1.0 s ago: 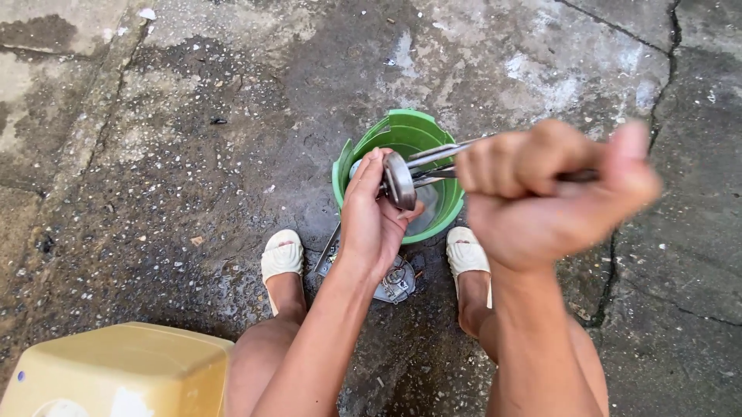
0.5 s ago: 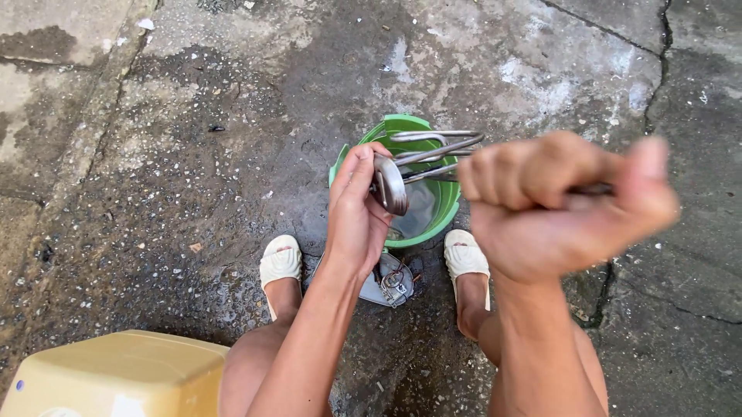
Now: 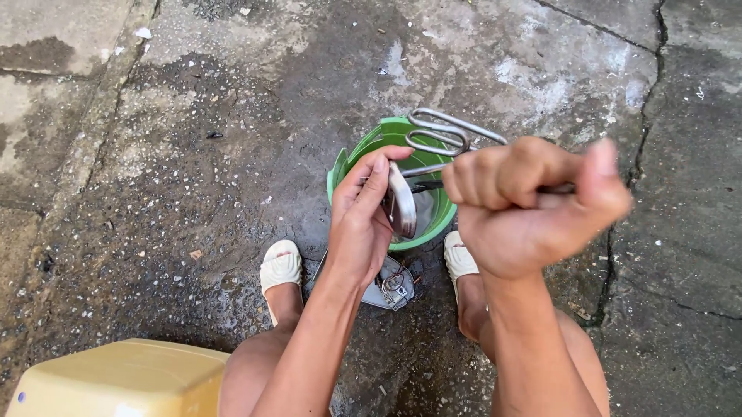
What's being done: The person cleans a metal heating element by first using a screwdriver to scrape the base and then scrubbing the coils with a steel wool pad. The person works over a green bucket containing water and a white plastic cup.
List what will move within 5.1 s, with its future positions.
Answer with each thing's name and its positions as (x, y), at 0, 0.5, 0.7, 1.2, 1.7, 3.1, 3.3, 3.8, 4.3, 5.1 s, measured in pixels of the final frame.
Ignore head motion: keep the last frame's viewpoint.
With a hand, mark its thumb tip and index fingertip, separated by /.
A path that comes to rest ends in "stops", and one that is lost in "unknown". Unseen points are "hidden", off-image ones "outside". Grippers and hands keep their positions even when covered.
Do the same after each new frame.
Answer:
metal heating element with looped coils: (427, 166) (420, 161) (407, 158) (405, 199) (395, 204) (411, 200) (410, 196) (411, 193) (407, 189) (401, 188)
thin dark metal screwdriver: (504, 186) (516, 192) (536, 197) (558, 177) (476, 178) (480, 192) (477, 188) (477, 186) (480, 184) (501, 192)
left hand: (380, 162)/(405, 152) (366, 159)/(386, 145) (344, 150)/(366, 150) (426, 238)/(398, 182) (380, 184)/(386, 147) (401, 223)/(395, 205) (398, 213)/(388, 204) (395, 213)/(387, 202) (388, 213)/(382, 196) (387, 215)/(378, 190)
right hand: (604, 154)/(535, 208) (638, 164)/(551, 222) (687, 180)/(577, 234) (700, 145)/(602, 193) (417, 168)/(417, 109) (546, 159)/(504, 208) (542, 156)/(496, 207) (543, 151)/(495, 205) (549, 154)/(501, 207) (608, 178)/(543, 217)

